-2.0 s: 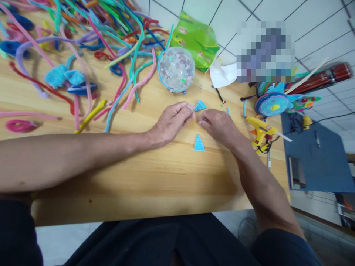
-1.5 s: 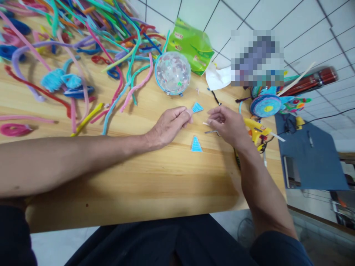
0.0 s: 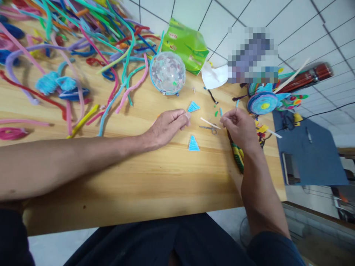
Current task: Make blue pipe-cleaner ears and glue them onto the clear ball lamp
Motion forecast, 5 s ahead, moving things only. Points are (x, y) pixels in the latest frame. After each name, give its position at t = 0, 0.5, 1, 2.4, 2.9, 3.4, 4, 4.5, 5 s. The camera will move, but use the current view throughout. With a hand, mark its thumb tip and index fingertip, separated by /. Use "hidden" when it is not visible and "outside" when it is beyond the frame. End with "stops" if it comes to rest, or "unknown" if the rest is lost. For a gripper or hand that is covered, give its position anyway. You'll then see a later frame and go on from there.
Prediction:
small metal scissors: (210, 129) (210, 129) (210, 129) (199, 123) (194, 114) (196, 119) (198, 119) (199, 120) (203, 123)
left hand: (189, 115)/(186, 127) (190, 117)/(186, 129) (190, 119)/(187, 130) (195, 131)/(184, 140) (192, 121)/(185, 131) (194, 126)/(181, 135) (194, 126)/(181, 134) (194, 127)/(183, 135) (194, 128)/(188, 132)
right hand: (221, 119)/(221, 119) (208, 124)/(206, 125) (210, 119)/(210, 122) (233, 100)/(236, 101) (216, 120)/(213, 118) (228, 111)/(223, 109) (206, 132)/(197, 129) (208, 129)/(203, 131) (250, 109)/(250, 108)

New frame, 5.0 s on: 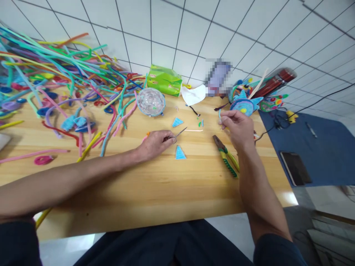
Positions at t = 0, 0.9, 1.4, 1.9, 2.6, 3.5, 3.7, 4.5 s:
left hand: (176, 139)/(173, 144) (193, 67)/(224, 87) (195, 77)/(216, 92) (208, 113)/(213, 112) (207, 112)/(205, 115) (233, 135)/(218, 138) (236, 138)/(212, 140) (219, 115)/(207, 124)
right hand: (220, 117)/(220, 116) (202, 123)/(199, 104) (195, 133)/(197, 101) (212, 124)/(208, 103) (217, 121)/(215, 108) (216, 137)/(211, 128) (217, 140)/(215, 136) (193, 155)/(193, 160)

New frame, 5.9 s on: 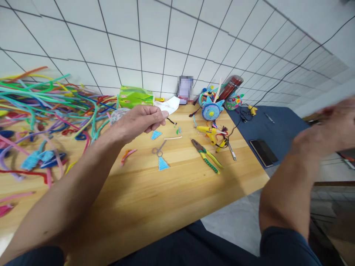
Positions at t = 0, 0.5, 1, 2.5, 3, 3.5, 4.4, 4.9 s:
pink and orange pipe-cleaner scraps: (128, 155) (128, 155) (128, 155) (128, 155) (128, 155) (128, 155) (139, 148) (143, 139)

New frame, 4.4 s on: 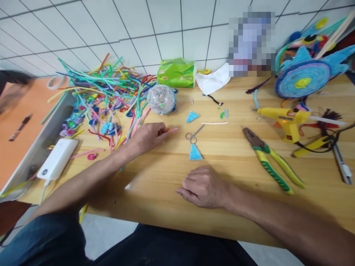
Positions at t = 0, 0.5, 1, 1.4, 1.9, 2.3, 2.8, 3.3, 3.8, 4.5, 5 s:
blue pipe-cleaner triangle ear: (195, 153) (195, 153) (190, 153) (193, 146) (193, 146) (183, 135) (182, 129) (183, 129) (179, 128) stops
blue pipe-cleaner triangle ear: (192, 117) (192, 117) (192, 117) (192, 117) (192, 117) (191, 117) (197, 117) (187, 124) (177, 135) stops
pink and orange pipe-cleaner scraps: (171, 130) (175, 119) stops
left hand: (170, 132)/(163, 138) (194, 154)/(194, 141) (196, 158)/(191, 151) (196, 156)/(191, 148) (196, 156)/(192, 158) (186, 140)/(181, 143) (178, 130)/(180, 133) (178, 132)/(181, 134) (175, 133)/(177, 135) (175, 136)/(178, 136) (174, 133)/(180, 135)
right hand: (177, 188)/(190, 193) (177, 189)/(189, 192) (192, 160)/(193, 161) (196, 146)/(197, 151) (193, 148)/(194, 150) (197, 117)/(189, 118) (195, 119)/(202, 118) (185, 126)/(193, 126) (182, 138)/(175, 134) (181, 137)/(176, 135) (182, 135)/(178, 134)

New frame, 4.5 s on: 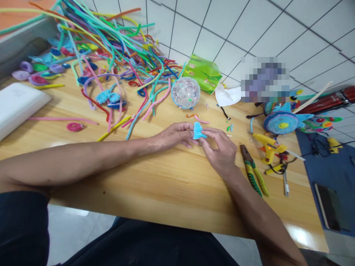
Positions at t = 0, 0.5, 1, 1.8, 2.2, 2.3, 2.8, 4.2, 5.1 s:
blue pipe-cleaner triangle ear: (197, 130) (197, 130) (197, 132) (197, 135) (196, 134) (197, 135) (215, 110) (196, 99) (201, 99)
blue pipe-cleaner triangle ear: (199, 135) (199, 133) (199, 135) (198, 136) (198, 137) (198, 137) (215, 111) (197, 100) (202, 100)
clear ball lamp: (185, 92) (185, 92) (185, 92) (185, 92) (185, 92) (185, 92) (185, 92) (184, 82) (193, 117)
left hand: (200, 135)/(196, 136) (201, 133)/(198, 135) (202, 136)/(194, 139) (200, 131)/(194, 133) (201, 132)/(193, 135) (202, 134)/(194, 136) (195, 132)/(194, 135) (191, 105)/(180, 64) (195, 138)/(190, 97)
right hand: (200, 137)/(198, 134) (203, 136)/(201, 134) (203, 141)/(197, 132) (205, 137)/(200, 137) (202, 137)/(201, 135) (201, 138)/(200, 135) (216, 113)/(218, 112) (197, 102)/(199, 105) (209, 114)/(205, 113)

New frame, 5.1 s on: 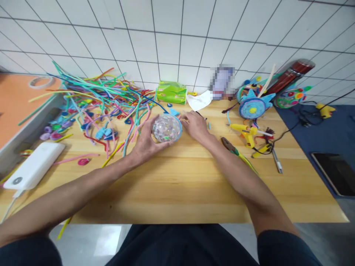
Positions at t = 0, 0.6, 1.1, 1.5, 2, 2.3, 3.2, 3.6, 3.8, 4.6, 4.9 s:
clear ball lamp: (166, 129) (171, 120) (166, 112) (177, 127) (190, 135) stops
green and yellow pliers: (235, 151) (213, 161) (180, 131) (193, 139) (184, 120) stops
left hand: (173, 144)/(160, 115) (177, 132)/(164, 107) (174, 126)/(157, 100) (183, 141)/(171, 113) (187, 152)/(181, 122) (180, 146)/(176, 126) (188, 150)/(182, 122) (189, 148)/(183, 124) (183, 140)/(181, 123) (181, 131)/(186, 125) (187, 146)/(182, 116)
right hand: (184, 121)/(182, 121) (216, 158)/(211, 149) (187, 136)/(183, 133) (191, 142)/(188, 129) (199, 144)/(196, 134) (198, 143)/(195, 130) (195, 145)/(199, 127) stops

